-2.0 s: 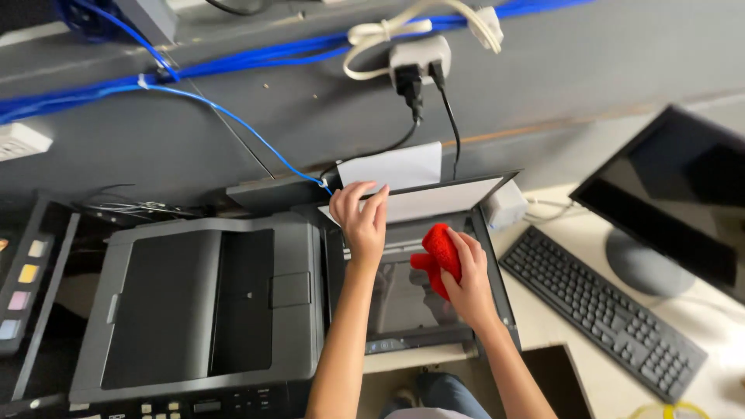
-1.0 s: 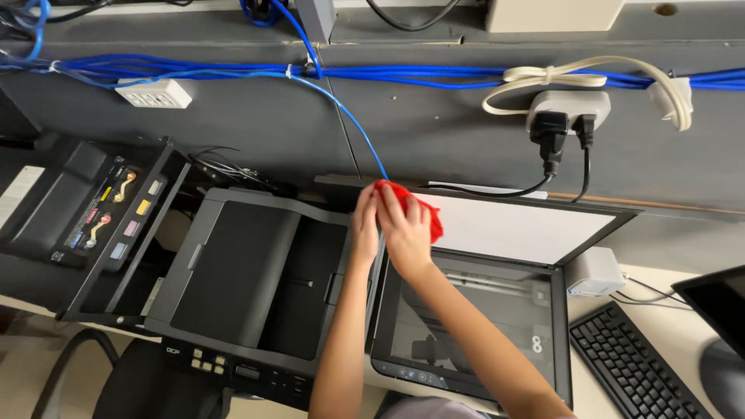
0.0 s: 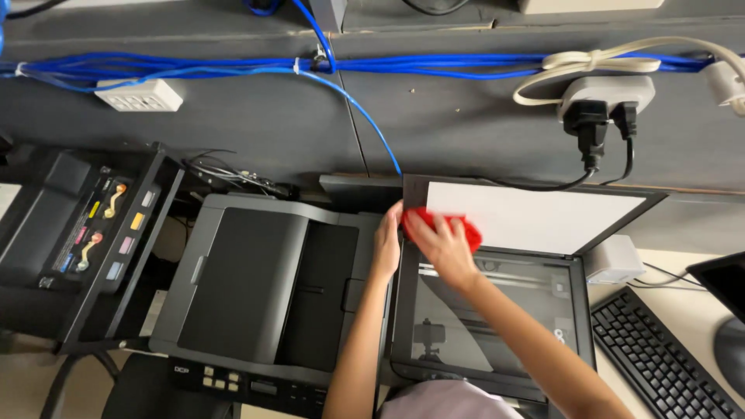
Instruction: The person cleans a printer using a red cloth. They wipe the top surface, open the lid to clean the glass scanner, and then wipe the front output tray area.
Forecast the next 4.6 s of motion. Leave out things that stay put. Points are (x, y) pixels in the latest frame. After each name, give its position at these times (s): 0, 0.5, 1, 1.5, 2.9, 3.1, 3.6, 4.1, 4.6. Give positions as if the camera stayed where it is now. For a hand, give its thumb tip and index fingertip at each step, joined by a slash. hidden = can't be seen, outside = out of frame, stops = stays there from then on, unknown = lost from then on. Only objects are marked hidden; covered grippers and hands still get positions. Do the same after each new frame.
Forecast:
red cloth: (442, 230) (447, 243) (528, 214) (536, 214) (556, 250) (538, 252) (461, 241) (493, 223) (526, 222)
left hand: (389, 214)/(402, 203) (390, 213)/(401, 199) (490, 222)/(501, 202) (536, 207)/(529, 167) (549, 230)/(572, 202) (521, 246)/(542, 220) (458, 246)/(459, 224) (446, 243)/(428, 214) (454, 246)/(436, 216)
right hand: (428, 245)/(409, 221) (427, 257)/(411, 236) (505, 222)/(505, 194) (499, 217)/(507, 190) (565, 249)/(602, 244) (549, 250)/(581, 251) (459, 241)/(451, 232) (478, 238)/(473, 209) (514, 230)/(512, 201)

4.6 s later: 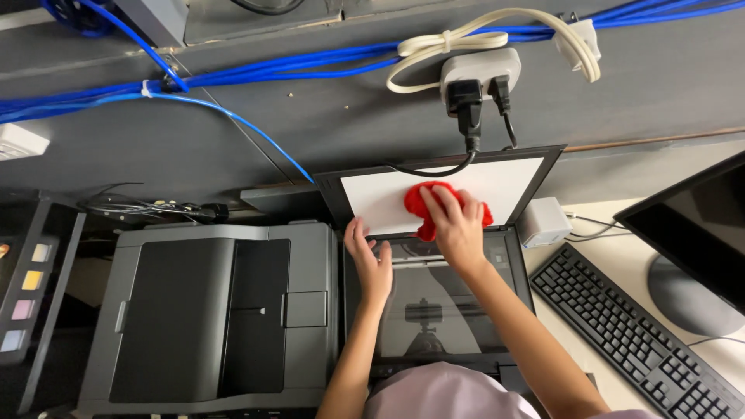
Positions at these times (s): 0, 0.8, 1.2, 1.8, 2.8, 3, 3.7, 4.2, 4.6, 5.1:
red cloth: (443, 207) (447, 221) (460, 213) (481, 223) (506, 254) (503, 257) (502, 255) (492, 275) (491, 249) (493, 251)
left hand: (386, 244)/(361, 218) (404, 248)/(378, 221) (405, 248)/(380, 219) (409, 250)/(384, 219) (438, 268)/(423, 237) (444, 276)/(432, 245) (459, 287)/(455, 263) (463, 286)/(459, 262) (462, 288)/(459, 266) (462, 288)/(461, 268)
right hand: (436, 217)/(425, 189) (436, 232)/(423, 203) (445, 223)/(434, 195) (483, 232)/(470, 205) (501, 250)/(517, 229) (500, 255)/(510, 236) (500, 251)/(519, 227) (500, 263)/(520, 263) (498, 236)/(517, 228) (500, 235)/(515, 227)

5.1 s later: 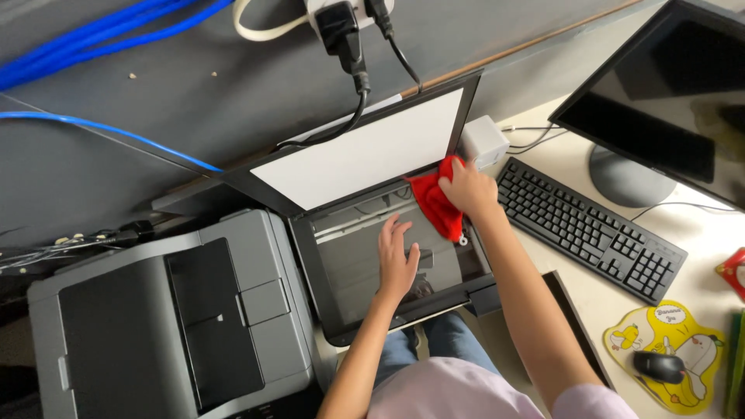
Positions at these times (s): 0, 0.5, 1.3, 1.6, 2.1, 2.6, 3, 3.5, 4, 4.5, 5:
red cloth: (440, 198) (439, 223) (444, 240) (448, 251) (429, 205) (465, 287) (459, 270) (466, 284) (436, 300) (436, 297) (416, 309)
left hand: (416, 244)/(411, 225) (416, 243)/(412, 227) (418, 247)/(416, 231) (420, 248)/(419, 232) (432, 255)/(429, 241) (450, 294)/(450, 296) (447, 300)/(450, 293) (449, 306)/(452, 300) (420, 296)/(424, 296) (413, 301)/(416, 299) (408, 303)/(399, 280)
right hand: (442, 180)/(456, 167) (436, 206)/(429, 187) (460, 234)/(480, 216) (461, 243)/(482, 226) (440, 195)/(465, 180) (477, 297)/(505, 282) (474, 268)/(497, 250) (484, 291)/(506, 272) (456, 313)/(467, 287) (452, 305)/(477, 285) (433, 321)/(429, 286)

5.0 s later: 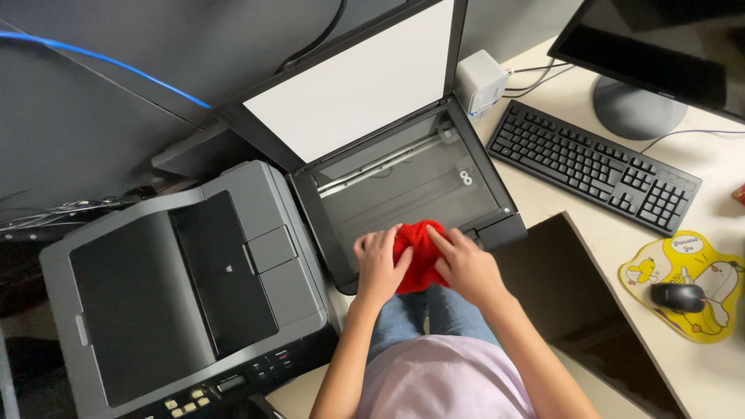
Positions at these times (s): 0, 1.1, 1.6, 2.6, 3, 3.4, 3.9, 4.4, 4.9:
red cloth: (418, 254) (446, 226) (443, 210) (406, 196) (450, 180) (382, 207) (353, 195) (343, 201) (345, 201)
left hand: (410, 249)/(399, 227) (427, 254)/(427, 211) (407, 226)/(409, 216) (339, 229)/(320, 214) (340, 228)/(323, 213) (340, 231)/(322, 216) (327, 232)/(309, 222) (337, 256)/(312, 245) (338, 261)/(315, 248)
right hand: (436, 263)/(430, 230) (467, 209)/(476, 182) (434, 184)/(454, 161) (365, 182)/(353, 156) (426, 150)/(416, 126) (342, 200)/(326, 176) (317, 220)/(291, 211) (298, 211)/(280, 194) (295, 218)/(280, 197)

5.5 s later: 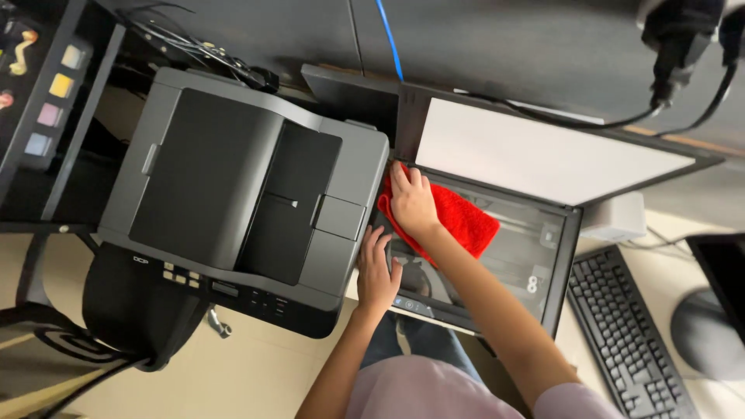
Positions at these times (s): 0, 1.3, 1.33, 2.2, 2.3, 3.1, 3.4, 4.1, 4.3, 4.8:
red cloth: (440, 216) (440, 244) (437, 250) (439, 257) (432, 269) (468, 291) (448, 284) (468, 279) (464, 261) (509, 255)
left hand: (395, 259)/(388, 236) (379, 299)/(357, 273) (378, 299)/(356, 272) (375, 306)/(352, 280) (376, 305)/(355, 280) (379, 282)/(367, 258) (384, 277)/(375, 255) (407, 269)/(401, 247) (413, 270)/(407, 248) (426, 275)/(422, 256)
right hand: (393, 197)/(392, 168) (388, 237)/(376, 223) (386, 246)/(374, 232) (389, 244)/(372, 222) (384, 272)/(364, 251) (412, 297)/(395, 281) (382, 287)/(370, 267) (409, 304)/(399, 277) (417, 260)/(409, 235) (469, 221)/(477, 200)

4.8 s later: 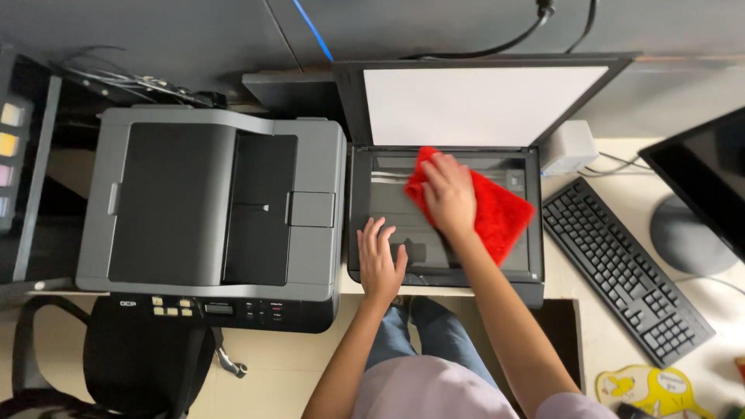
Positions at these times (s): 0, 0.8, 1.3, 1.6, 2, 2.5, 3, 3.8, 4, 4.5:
red cloth: (470, 205) (500, 274) (522, 283) (457, 294) (453, 281) (461, 288) (477, 287) (482, 136) (488, 165) (483, 292)
black scanner lid with white backing: (475, 106) (475, 106) (475, 106) (475, 106) (475, 106) (475, 106) (475, 106) (463, 82) (462, 100) (452, 181)
left hand: (402, 246)/(392, 228) (408, 252)/(406, 236) (408, 255)/(409, 240) (408, 255)/(408, 239) (406, 257)/(409, 245) (408, 278)/(415, 269) (416, 279)/(423, 272) (449, 81)/(450, 21) (434, 94)/(444, 45) (435, 229)/(440, 221)
right hand: (427, 186)/(427, 164) (466, 265)/(466, 237) (512, 275)/(522, 249) (440, 287)/(441, 260) (449, 277)/(442, 249) (447, 300)/(442, 280) (477, 303)/(475, 283) (478, 101)/(506, 31) (485, 122)/(505, 68) (481, 265)/(484, 236)

